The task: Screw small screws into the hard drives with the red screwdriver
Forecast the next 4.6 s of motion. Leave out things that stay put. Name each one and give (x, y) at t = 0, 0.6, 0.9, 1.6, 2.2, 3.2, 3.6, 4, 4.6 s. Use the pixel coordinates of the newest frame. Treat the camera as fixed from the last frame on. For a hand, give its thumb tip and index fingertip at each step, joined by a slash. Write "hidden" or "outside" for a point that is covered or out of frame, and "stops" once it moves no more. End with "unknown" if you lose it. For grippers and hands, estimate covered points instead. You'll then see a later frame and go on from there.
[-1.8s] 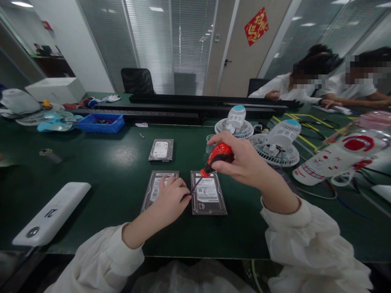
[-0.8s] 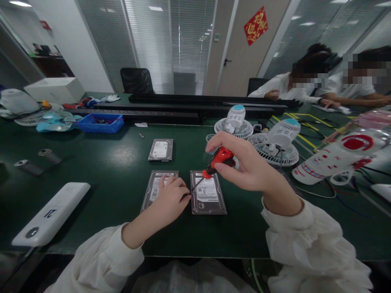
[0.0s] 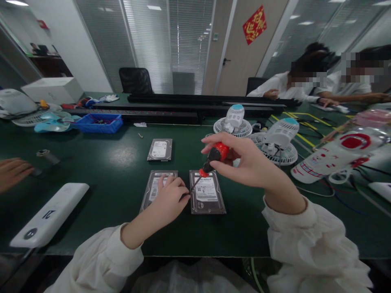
right hand: (210, 164)/(202, 146) (205, 164)/(205, 146) (209, 164)/(202, 145) (217, 151)/(201, 141) (216, 155)/(203, 140) (207, 154)/(208, 147) (205, 164)/(207, 151) (212, 161)/(204, 148) (213, 158)/(210, 157)

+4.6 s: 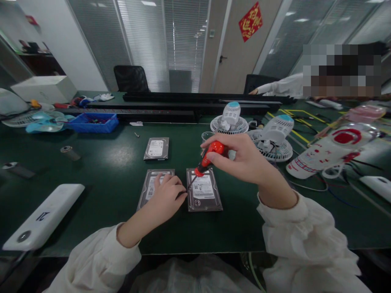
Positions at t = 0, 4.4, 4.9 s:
right hand: (206, 154)/(204, 154) (202, 165)/(209, 150) (197, 161)/(210, 154)

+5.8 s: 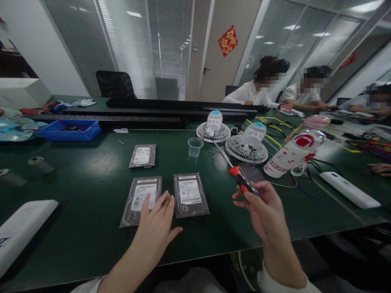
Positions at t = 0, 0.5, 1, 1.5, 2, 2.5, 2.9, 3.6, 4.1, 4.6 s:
red and black screwdriver: (236, 174) (224, 196) (223, 196) (245, 191) (246, 194) (181, 203) (186, 199) (202, 200) (209, 206) (206, 208)
hard drive with white label: (190, 195) (190, 195) (197, 193) (221, 187) stops
hard drive with white label: (142, 199) (142, 199) (142, 199) (142, 199) (142, 199) (144, 199) (158, 197) (178, 194) stops
left hand: (175, 220)/(175, 199) (173, 214)/(177, 197) (181, 212)/(189, 194) (212, 204)/(213, 189) (174, 218)/(170, 183) (136, 220)/(137, 189) (153, 219)/(152, 189) (173, 216)/(169, 187) (165, 215)/(160, 188) (163, 216)/(158, 188)
right hand: (243, 189)/(252, 187) (211, 207)/(213, 196) (211, 208)/(213, 200) (232, 201)/(234, 193) (234, 200)/(240, 198) (169, 215)/(171, 207) (174, 210)/(175, 205) (195, 208)/(196, 202) (210, 217)/(208, 204) (205, 216)/(208, 209)

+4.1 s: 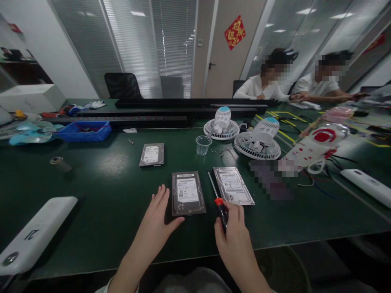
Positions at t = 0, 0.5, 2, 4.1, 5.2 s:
hard drive with white label: (233, 186) (233, 186) (226, 183) (317, 207) (319, 201)
right hand: (221, 216)/(219, 203) (216, 215)/(219, 208) (216, 184)/(232, 167) (277, 174)/(278, 169) unknown

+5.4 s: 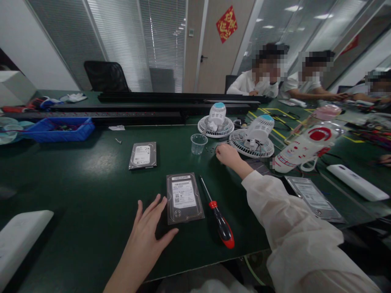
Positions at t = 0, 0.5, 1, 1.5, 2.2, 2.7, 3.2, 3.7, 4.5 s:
small screw: hidden (211, 169) (208, 185) (197, 176) (189, 172) (189, 172) (190, 173) (190, 173) (192, 178)
left hand: (170, 224)/(167, 198) (170, 222)/(166, 197) (171, 223)/(179, 202) stops

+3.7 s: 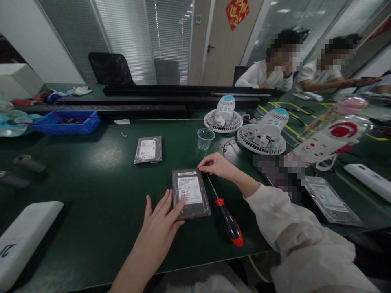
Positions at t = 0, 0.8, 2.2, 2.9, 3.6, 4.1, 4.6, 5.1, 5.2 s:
red and black screwdriver: (224, 212) (224, 212) (227, 145) (216, 144) stops
hard drive with white label: (191, 194) (191, 194) (191, 203) stops
small screw: (199, 169) (202, 175) (202, 175) (202, 175) (206, 177) stops
left hand: (172, 216)/(185, 196) (173, 216)/(186, 198) (179, 227)/(189, 208) stops
right hand: (197, 171)/(197, 170) (218, 178)/(220, 180) (232, 136)/(230, 116) (220, 133)/(213, 113) (219, 133)/(211, 115) (217, 133)/(212, 116) (221, 130)/(216, 122) (212, 135)/(208, 118) (216, 133)/(207, 112)

